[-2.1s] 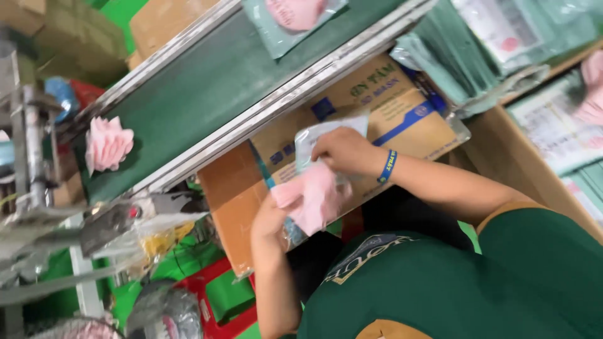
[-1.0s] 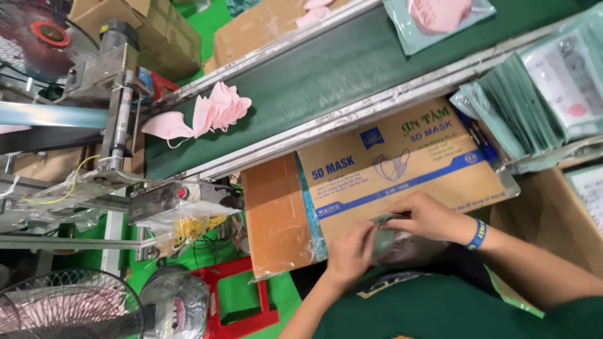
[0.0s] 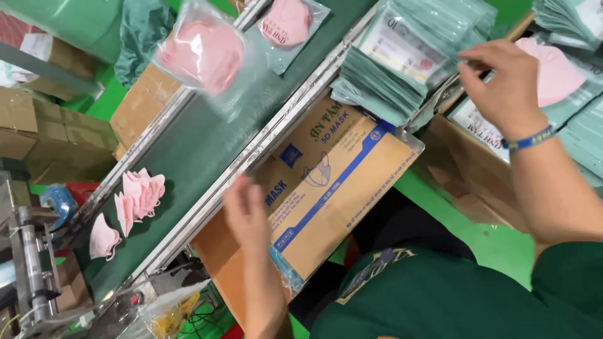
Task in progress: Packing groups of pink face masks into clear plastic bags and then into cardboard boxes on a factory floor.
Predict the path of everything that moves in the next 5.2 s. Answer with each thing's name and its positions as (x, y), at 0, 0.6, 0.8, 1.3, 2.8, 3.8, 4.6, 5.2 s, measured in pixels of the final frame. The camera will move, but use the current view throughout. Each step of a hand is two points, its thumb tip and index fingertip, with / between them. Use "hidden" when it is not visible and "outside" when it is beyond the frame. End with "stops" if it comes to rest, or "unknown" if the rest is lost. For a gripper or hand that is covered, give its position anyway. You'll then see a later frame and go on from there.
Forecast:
stack of empty teal bags: (391, 64) (371, 68) (371, 58) (393, 108) (343, 244) (362, 150) (338, 154) (338, 154)
stack of pink masks: (140, 196) (140, 196) (140, 196) (140, 196) hidden (175, 168) (279, 181) (281, 237)
left hand: (254, 189)/(243, 177) (299, 235)/(301, 226) (330, 192)/(327, 174) (364, 153)/(374, 145) (253, 243)/(252, 241) (192, 185)/(169, 165) (296, 218)/(278, 198) (313, 234)/(294, 218)
right hand: (465, 67)/(465, 64) (419, 95)/(412, 86) (410, 80)/(417, 80) (439, 131)/(430, 138) (368, 216)/(359, 210) (379, 122)/(381, 111) (306, 208)/(293, 189) (331, 225)/(308, 204)

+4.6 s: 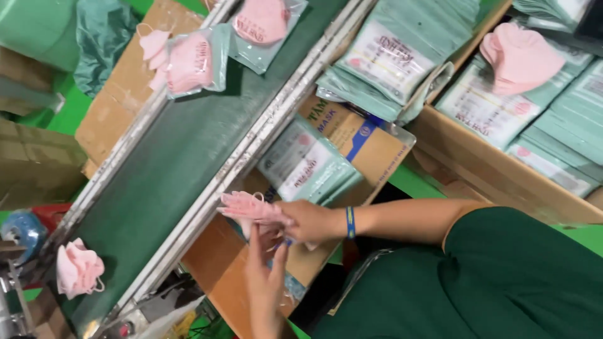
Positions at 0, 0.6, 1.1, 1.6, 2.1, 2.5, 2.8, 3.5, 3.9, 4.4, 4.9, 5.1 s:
stack of pink masks: (254, 211) (285, 251) (297, 251) (288, 243) (365, 235) (379, 230) (379, 229) (296, 189) (296, 202) (373, 244) (380, 241) (392, 228)
clear and teal plastic bag: hidden (299, 193) (299, 193) (299, 193) (323, 161) (327, 154) (326, 152) (334, 152) (293, 203) (362, 245) (372, 239) (384, 222)
left hand: (275, 246)/(256, 226) (294, 259)/(274, 244) (310, 252)/(280, 236) (299, 263)/(282, 246) (348, 246)/(345, 216) (367, 233)/(368, 218) (365, 232)/(364, 219) (289, 216)/(288, 200) (287, 240)/(291, 225) (324, 249)/(309, 235) (326, 252)/(321, 249) (332, 243)/(327, 241)
right hand: (285, 235)/(271, 215) (311, 249)/(288, 229) (309, 247)/(287, 234) (305, 258)/(287, 245) (349, 195)/(351, 187) (344, 177)/(336, 171) (346, 181)/(339, 176) (307, 222)/(298, 210) (302, 262)/(284, 241) (348, 238)/(338, 232) (358, 226)/(344, 222) (362, 212)/(350, 208)

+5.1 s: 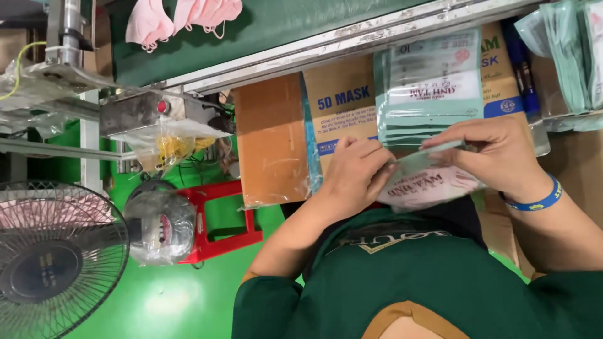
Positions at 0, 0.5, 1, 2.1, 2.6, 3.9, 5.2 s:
stack of pink masks: (432, 186) (439, 152) outside stops
clear and teal plastic bag: (429, 177) (426, 144) outside stops
stack of pink masks: (207, 11) (207, 11) (178, 4) (315, 165) (330, 153) (402, 163) (412, 186)
clear and teal plastic bag: hidden hidden (419, 88) (419, 88) (419, 88) (410, 86) (419, 181)
left hand: (392, 170)/(391, 165) (379, 127)/(380, 112) (211, 42)/outside (319, 178)/(303, 139) (325, 168)/(316, 147) (377, 158)/(392, 142) (382, 166)/(379, 159)
right hand: (439, 156)/(430, 145) (445, 127)/(432, 120) (491, 88)/(485, 91) (333, 171)/(322, 139) (342, 165)/(334, 151) (412, 92)/(401, 93) (418, 151)/(407, 144)

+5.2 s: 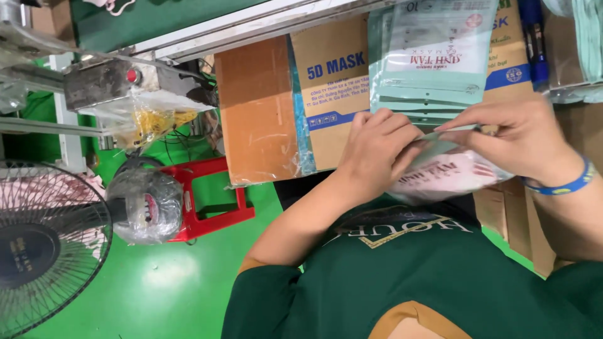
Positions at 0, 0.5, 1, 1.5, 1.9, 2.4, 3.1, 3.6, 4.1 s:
stack of pink masks: (448, 176) (512, 17) outside outside outside outside outside hidden hidden
clear and teal plastic bag: (445, 169) (498, 15) outside outside outside outside outside hidden hidden
stack of pink masks: hidden outside outside (355, 39) (327, 137) (325, 134) (335, 128) (372, 164) (435, 155)
clear and teal plastic bag: hidden hidden (467, 55) (467, 55) (467, 55) (467, 55) (467, 55) (467, 55) (451, 49)
left hand: (417, 151)/(415, 143) (424, 29)/(420, 9) outside (360, 99)/(339, 48) (318, 156)/(313, 121) unknown

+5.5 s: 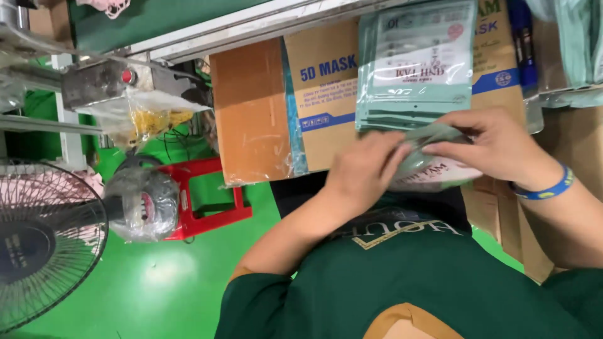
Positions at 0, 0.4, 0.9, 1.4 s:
clear and teal plastic bag: (433, 160) (436, 166) (424, 49) outside
stack of pink masks: (104, 5) outside outside outside
left hand: (405, 167)/(397, 155) (396, 161)/(395, 152) outside outside
right hand: (427, 161)/(421, 144) (455, 141)/(446, 133) unknown

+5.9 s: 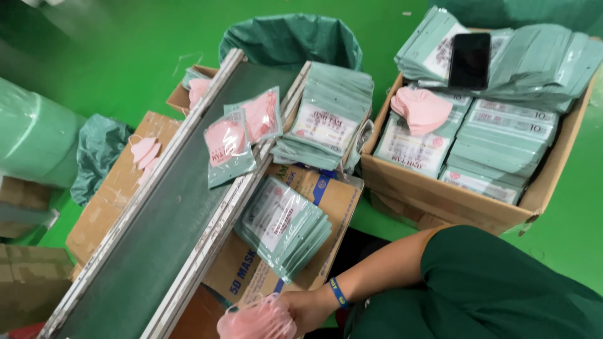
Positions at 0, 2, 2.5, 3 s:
stack of pink masks: (256, 320) hidden (287, 232) (340, 276)
clear and teal plastic bag: (278, 217) (270, 196) (288, 244) (328, 283)
right hand: outside/(256, 328) (294, 268)/(257, 234) (287, 305)/(263, 277) (312, 301)/(296, 289)

